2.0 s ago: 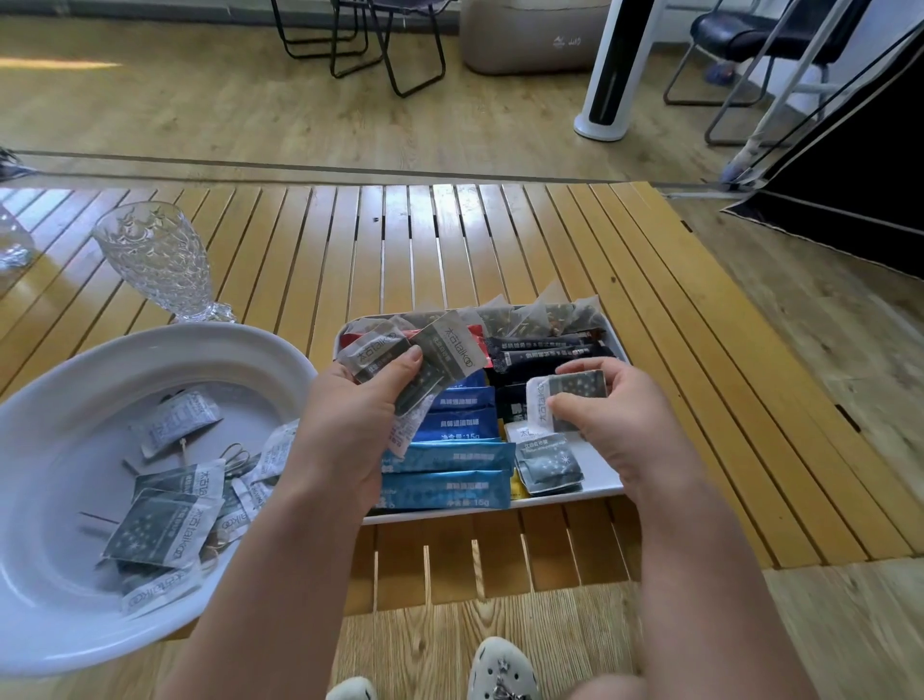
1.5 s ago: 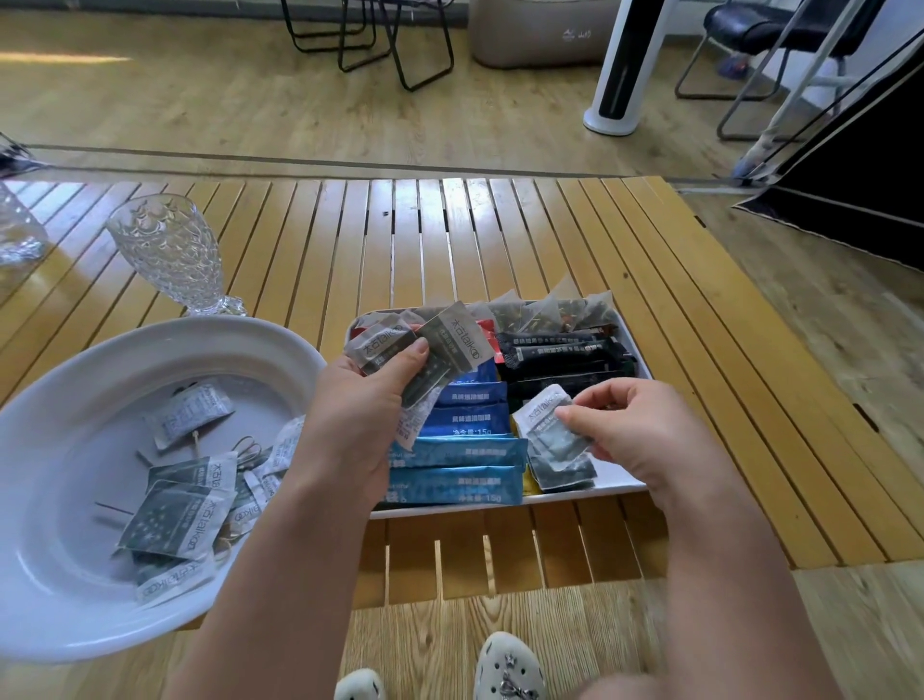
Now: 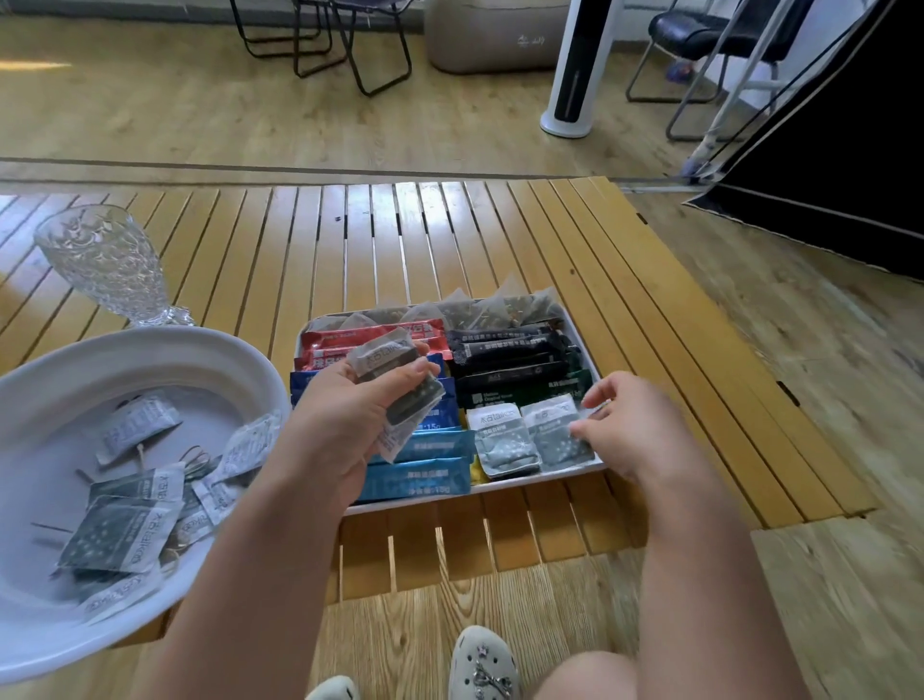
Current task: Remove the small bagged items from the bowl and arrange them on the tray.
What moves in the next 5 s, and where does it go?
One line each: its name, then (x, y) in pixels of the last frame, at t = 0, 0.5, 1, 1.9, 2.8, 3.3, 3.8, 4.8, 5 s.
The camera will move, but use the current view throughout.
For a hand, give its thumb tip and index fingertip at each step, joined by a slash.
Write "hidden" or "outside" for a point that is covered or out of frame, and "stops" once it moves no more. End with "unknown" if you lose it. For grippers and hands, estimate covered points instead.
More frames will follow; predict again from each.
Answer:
small grey-green sachet: (556, 430) (551, 435) (556, 456) hidden hidden hidden hidden hidden hidden
small grey-green sachet: (393, 369) (417, 371) (479, 411) (550, 432) (551, 445) (551, 445) hidden hidden hidden
small grey-green sachet: (404, 419) (423, 407) (422, 407) (422, 405) (478, 360) (563, 399) (554, 430) (564, 430) (564, 430)
small grey-green sachet: (120, 535) (120, 535) (120, 535) (120, 535) (120, 535) (120, 535) (120, 535) (136, 482) (113, 417)
left hand: (428, 366)/(419, 357) (441, 350)/(439, 360) (517, 407)/(506, 405) (387, 384)/(408, 366) (473, 364)/(470, 362) (391, 337)/(415, 345) (360, 327)/(385, 333) (134, 500)/(118, 479) (134, 429)/(118, 417)
right hand: (565, 421)/(578, 401) (574, 422)/(572, 412) (485, 383)/(482, 396) (546, 422)/(560, 392) (485, 351)/(483, 347) (576, 387)/(575, 399) (555, 403)/(572, 392) (163, 496)/(169, 439) (143, 436)/(155, 407)

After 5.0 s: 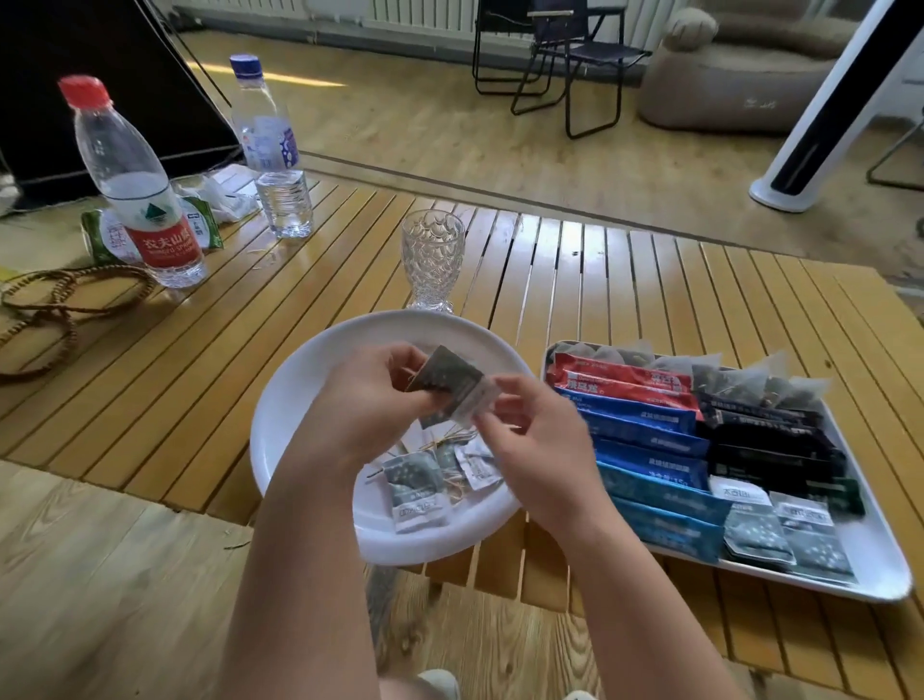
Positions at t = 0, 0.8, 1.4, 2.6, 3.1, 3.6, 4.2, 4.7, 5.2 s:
small grey-green sachet: (455, 384) (701, 369) (720, 384) hidden (818, 534) (818, 534) (818, 534) hidden hidden
small grey-green sachet: (420, 389) (420, 389) (420, 389) hidden (426, 362) (666, 380) (841, 454) (815, 525) (817, 533)
left hand: (452, 397)/(446, 383) (702, 371)/(689, 342) (732, 390)/(714, 371) (550, 337)/(547, 335) (425, 357)/(422, 370) (632, 362)/(650, 365) (638, 338)/(639, 351) (583, 312)/(593, 338) (456, 399)/(463, 400)
right hand: (466, 406)/(471, 383) (742, 384)/(714, 368) (754, 389)/(723, 369) (759, 417)/(768, 422) (537, 436)/(534, 433) (661, 388)/(650, 382) (837, 449)/(837, 444) (807, 518)/(819, 532) (655, 420)/(661, 413)

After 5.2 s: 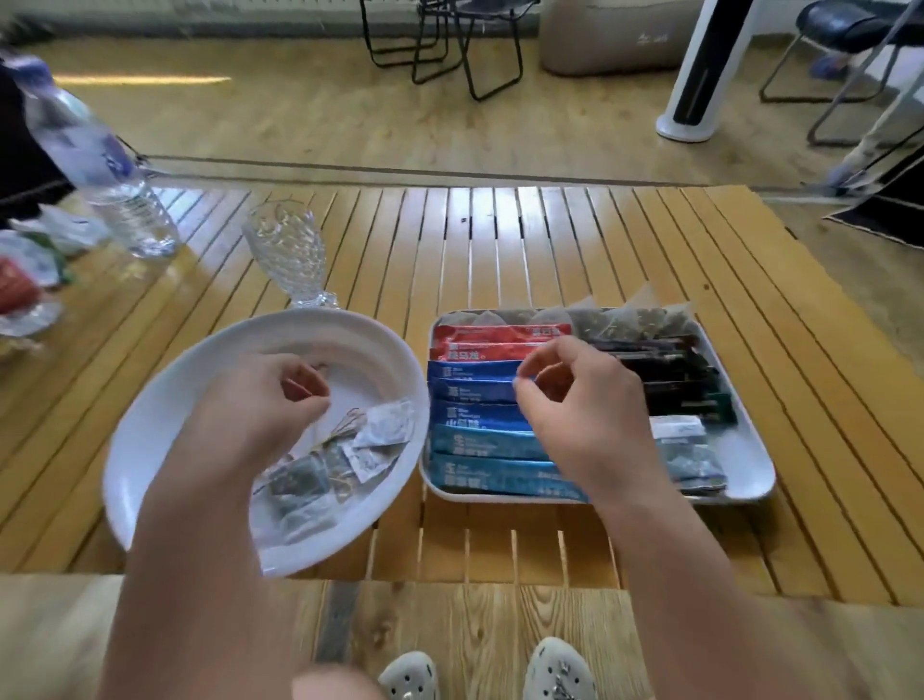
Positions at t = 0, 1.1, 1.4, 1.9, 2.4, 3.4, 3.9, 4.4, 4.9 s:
small grey-green sachet: (378, 433) (361, 435) (369, 446) (361, 359) (475, 331) (573, 337) (611, 346) (628, 434) (631, 446)
small bunch of grey-green sachets: (302, 495) (398, 336) (423, 340) (475, 354) (541, 360) (649, 362) (684, 359) (681, 420) (661, 379)
left hand: (326, 395)/(329, 396) (337, 450)/(346, 435) (354, 469)/(361, 394) (369, 361)/(354, 336) (490, 356)/(478, 327) (558, 354)/(552, 333) (568, 352)/(557, 351) (518, 323)/(520, 330) (597, 375)/(591, 372)
right hand: (512, 378)/(515, 369) (455, 326)/(442, 317) (442, 345)/(452, 322) (482, 343)/(483, 329) (503, 331)/(494, 334) (600, 340)/(590, 329) (640, 349)/(635, 334) (631, 426)/(643, 408) (651, 352)/(643, 349)

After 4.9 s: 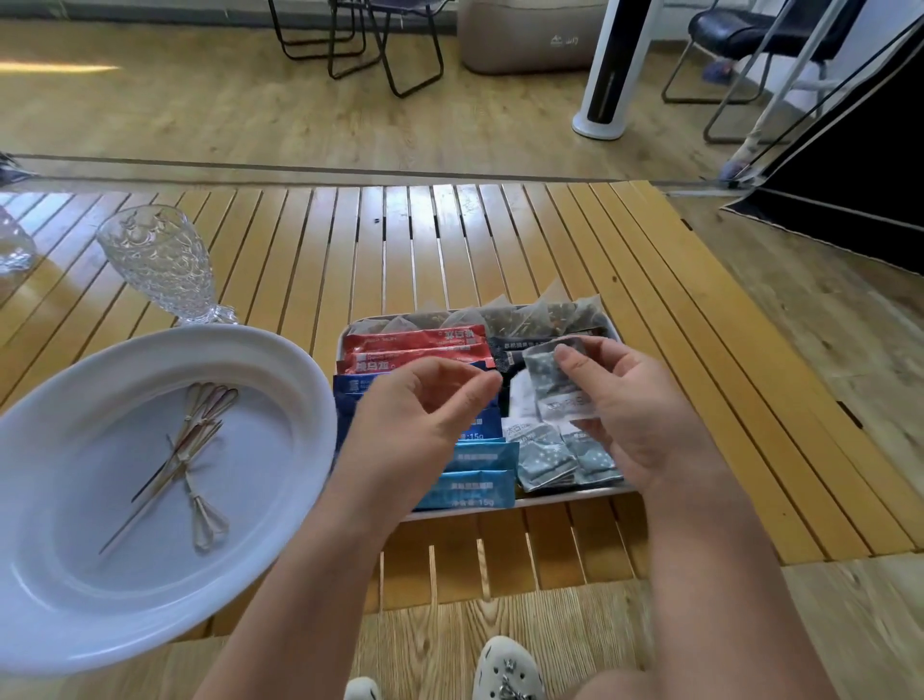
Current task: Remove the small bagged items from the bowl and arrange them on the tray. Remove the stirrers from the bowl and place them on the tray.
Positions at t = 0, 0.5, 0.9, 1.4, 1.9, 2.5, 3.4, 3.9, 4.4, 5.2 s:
small bunch of grey-green sachets: (560, 380) (531, 354) (506, 359) (500, 348) (478, 355) (478, 382) (535, 369) (592, 433) (593, 441) (590, 442)
left hand: (498, 380)/(496, 377) (471, 360)/(475, 359) (460, 348)/(470, 348) (463, 364)/(472, 342) (441, 347)/(468, 334) (467, 374)/(472, 349) (515, 386)/(518, 389) (560, 423)/(548, 415) (560, 447)/(560, 422) (212, 458)/(171, 468)
right hand: (556, 350)/(550, 347) (560, 325)/(554, 313) (522, 354)/(515, 317) (518, 339)/(527, 313) (494, 344)/(499, 331) (490, 372)/(482, 359) (553, 356)/(551, 362) (593, 413)/(602, 427) (590, 433)/(603, 434) (272, 460)/(271, 441)

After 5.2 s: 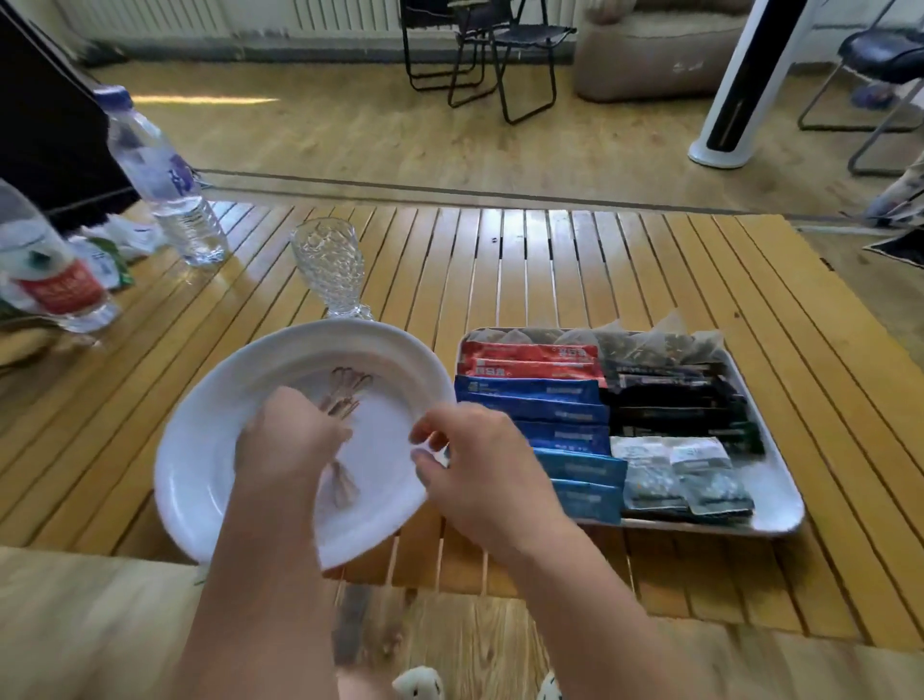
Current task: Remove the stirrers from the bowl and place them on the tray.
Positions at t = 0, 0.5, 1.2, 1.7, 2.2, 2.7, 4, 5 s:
bunch of loop-topped stirrers: (335, 423) (315, 423) (329, 425) (336, 419) (360, 402) (385, 392) (539, 335) (496, 354)
left hand: (348, 431)/(317, 435) (325, 432)/(315, 436) (329, 454)/(335, 450) (343, 429)/(291, 397) (335, 428)/(329, 428) (369, 401)/(366, 403) (480, 345)/(522, 333) (522, 333)/(501, 325)
right hand: (411, 439)/(409, 422) (341, 480)/(346, 470) (371, 426)/(375, 423) (368, 420)/(368, 412) (373, 430)/(371, 426) (412, 395)/(407, 379) (506, 346)/(479, 355) (507, 380)/(493, 371)

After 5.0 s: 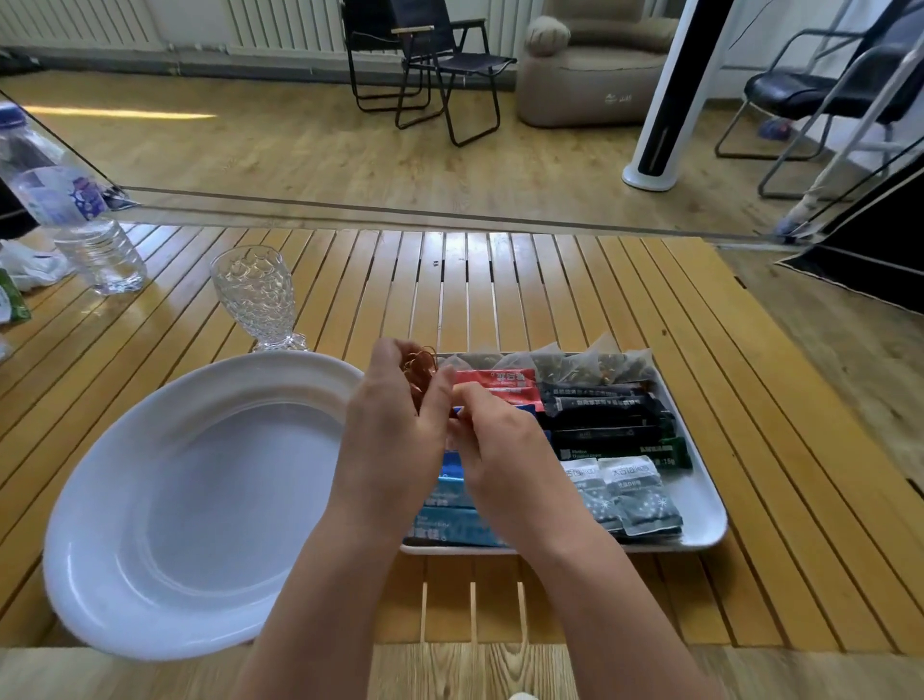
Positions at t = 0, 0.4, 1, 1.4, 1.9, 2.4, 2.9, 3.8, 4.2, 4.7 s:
white rectangular tray of drink packets: (549, 449) (549, 449) (549, 449) (549, 449) (549, 449) (549, 449) (543, 455) (516, 357) stops
large white plastic bowl: (214, 501) (214, 501) (214, 501) (214, 501) (214, 492) (159, 497) stops
bunch of loop-topped stirrers: (429, 387) (699, 386) (669, 463) stops
left hand: (453, 365)/(432, 358) (458, 353)/(452, 329) (443, 377)/(437, 381) (372, 436)/(353, 431) (388, 438)/(353, 434) (380, 422)/(362, 434) (409, 482)/(396, 452) (359, 394)/(368, 402) (357, 389)/(368, 393) (314, 348)/(348, 330)
right hand: (441, 413)/(428, 404) (686, 399)/(691, 388) (668, 482)/(685, 473) (706, 458)/(705, 464) (719, 492)/(706, 464) (720, 493)/(705, 482) (718, 495)/(709, 490) (710, 398)/(678, 407) (728, 391)/(678, 389) (595, 370)/(573, 341)

